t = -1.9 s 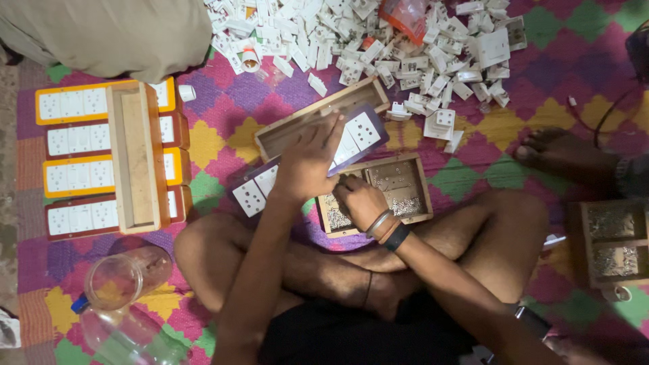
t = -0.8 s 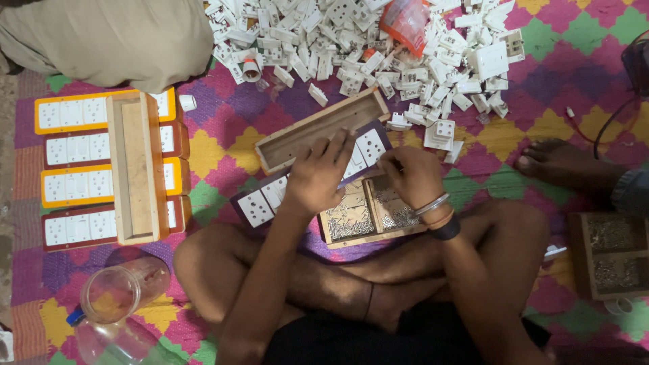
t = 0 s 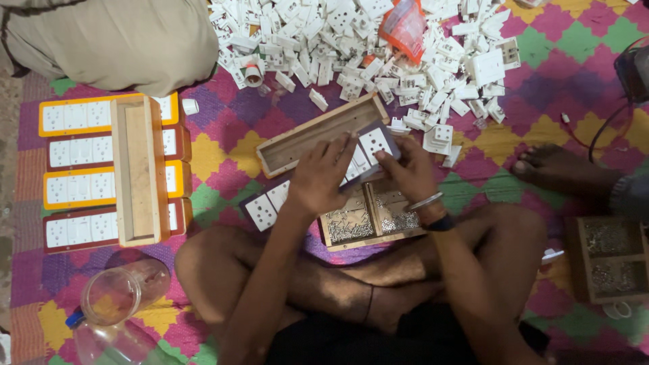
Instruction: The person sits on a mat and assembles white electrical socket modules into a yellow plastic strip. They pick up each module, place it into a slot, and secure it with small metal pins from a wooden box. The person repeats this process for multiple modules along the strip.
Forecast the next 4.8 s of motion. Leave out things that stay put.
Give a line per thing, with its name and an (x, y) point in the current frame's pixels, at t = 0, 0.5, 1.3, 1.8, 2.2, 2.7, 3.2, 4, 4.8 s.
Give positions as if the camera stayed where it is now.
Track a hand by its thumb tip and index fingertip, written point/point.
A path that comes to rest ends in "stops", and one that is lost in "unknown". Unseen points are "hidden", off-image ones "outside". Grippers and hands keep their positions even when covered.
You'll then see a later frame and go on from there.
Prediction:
left hand: (356, 183)/(354, 131) (336, 183)/(341, 127) (338, 184)/(345, 132) (340, 187)/(350, 135) (343, 189)/(353, 137) (344, 189)/(354, 137) (356, 197)/(386, 160) (310, 153)/(322, 111) (327, 164)/(337, 124)
right hand: (381, 153)/(384, 142) (340, 225)/(326, 216) (354, 200)/(356, 197) (389, 144)/(385, 142) (377, 141)/(379, 135) (377, 137)/(389, 122) (392, 133)/(384, 136) (387, 213)/(385, 195) (387, 157)/(385, 155)

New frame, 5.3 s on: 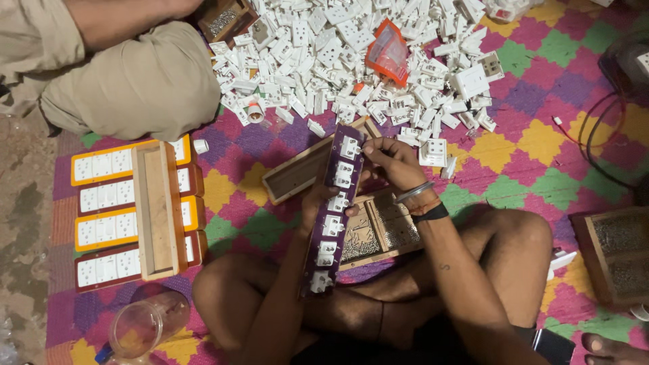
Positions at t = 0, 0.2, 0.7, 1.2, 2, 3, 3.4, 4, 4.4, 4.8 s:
purple panel with white sockets: (335, 211) (335, 212) (334, 214) (335, 215) (335, 216) (341, 216) (340, 217) (347, 221) (348, 222) (350, 225)
left hand: (335, 190)/(337, 148) (336, 192)/(337, 148) (334, 190)/(342, 157) (333, 189)/(348, 162) (333, 184)/(352, 161) (345, 189)/(362, 174) (345, 191)/(348, 159) (358, 198)/(364, 162) (359, 200)/(365, 161) (363, 203)/(366, 163)
right hand: (369, 149)/(364, 151) (370, 151)/(363, 153) (363, 152)/(362, 147) (366, 158)/(369, 149) (385, 167)/(374, 144) (389, 232)/(388, 225) (397, 230)/(391, 219) (377, 160)/(387, 155) (377, 160)/(377, 153) (380, 157)/(383, 155)

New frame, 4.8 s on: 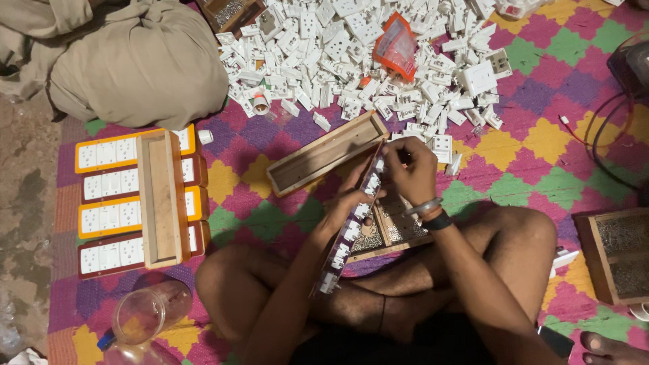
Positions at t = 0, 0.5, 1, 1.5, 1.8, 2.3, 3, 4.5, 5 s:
purple panel with white sockets: (353, 219) (356, 217) (357, 220) (319, 152) (329, 154) (320, 157) (24, 359) hidden hidden
long wooden casing: (328, 153) (328, 153) (328, 153) (328, 153) (330, 161) (323, 161) (37, 347) hidden hidden
left hand: (367, 198)/(370, 158) (371, 199)/(376, 159) (384, 200)/(383, 153) (350, 167)/(366, 127) (358, 171)/(352, 119) (337, 170)/(334, 120) (137, 276)/(91, 272) (320, 186)/(313, 183) unknown
right hand: (384, 152)/(388, 150) (391, 152)/(402, 149) (399, 147)/(409, 143) (416, 179)/(419, 179) (406, 181)/(409, 181) (402, 189)/(404, 184) (381, 195)/(384, 184) (499, 3)/outside outside

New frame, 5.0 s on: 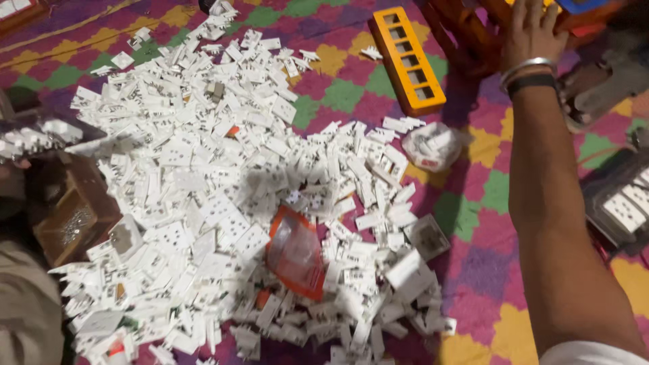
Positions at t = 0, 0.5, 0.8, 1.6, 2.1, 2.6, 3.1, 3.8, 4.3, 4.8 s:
yellow slotted plastic strip: (523, 4) (513, 25) (468, 179) outside outside outside outside outside (153, 353) (204, 354)
long wooden casing: hidden (494, 44) (451, 183) outside outside outside outside stops
right hand: (513, 24)/outside (527, 85)/(532, 63) (495, 271)/(521, 246) outside outside/(299, 355) outside outside outside/(291, 354) (275, 226)/(263, 208) (282, 279)/(308, 248)

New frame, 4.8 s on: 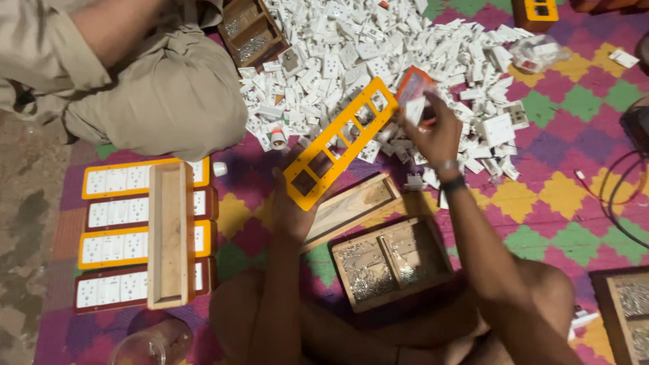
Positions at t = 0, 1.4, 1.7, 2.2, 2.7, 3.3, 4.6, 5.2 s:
yellow slotted plastic strip: (341, 143) (403, 168) (399, 168) (397, 166) (398, 165) (401, 167) (390, 165) (396, 168)
white socket module: (415, 109) (342, 198) (343, 199) (344, 197) (346, 198) (350, 200) (344, 195) (345, 200)
left hand: (273, 173)/(299, 150) (312, 177)/(349, 159) (315, 176)/(350, 161) (320, 175)/(348, 158) (322, 177)/(352, 160) (330, 182)/(357, 165) (319, 176)/(348, 161) (324, 176)/(355, 163)
right hand: (397, 117)/(421, 101) (363, 282)/(356, 267) (368, 279)/(364, 267) (369, 274)/(372, 266) (357, 220)/(359, 212) (356, 212)/(366, 211) (373, 258)/(364, 251) (347, 194)/(349, 187)

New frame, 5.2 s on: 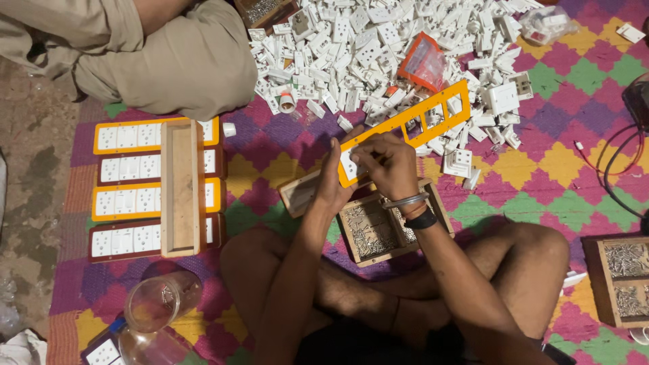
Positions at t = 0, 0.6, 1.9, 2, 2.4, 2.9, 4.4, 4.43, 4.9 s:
yellow slotted plastic strip: (403, 133) (403, 136) (433, 115) (433, 119) (407, 112) (386, 113) (368, 114) (368, 114) (374, 109)
white socket module: (351, 163) (356, 164) (379, 158) (378, 157) (364, 156) (359, 157) (351, 158) (353, 157) (355, 155)
left hand: (332, 138)/(362, 128) (338, 143)/(365, 132) (365, 176)/(384, 161) (365, 175)/(378, 156) (354, 163)/(353, 150) (357, 169)/(344, 152) (353, 171)/(328, 154) (353, 171)/(328, 154) (356, 167)/(337, 150)
right hand: (354, 155)/(357, 149) (354, 154)/(369, 157) (430, 115)/(428, 116) (427, 110)/(423, 114) (400, 108)/(399, 110) (406, 224)/(406, 213) (369, 181)/(369, 168) (371, 180)/(370, 167) (376, 179)/(372, 166)

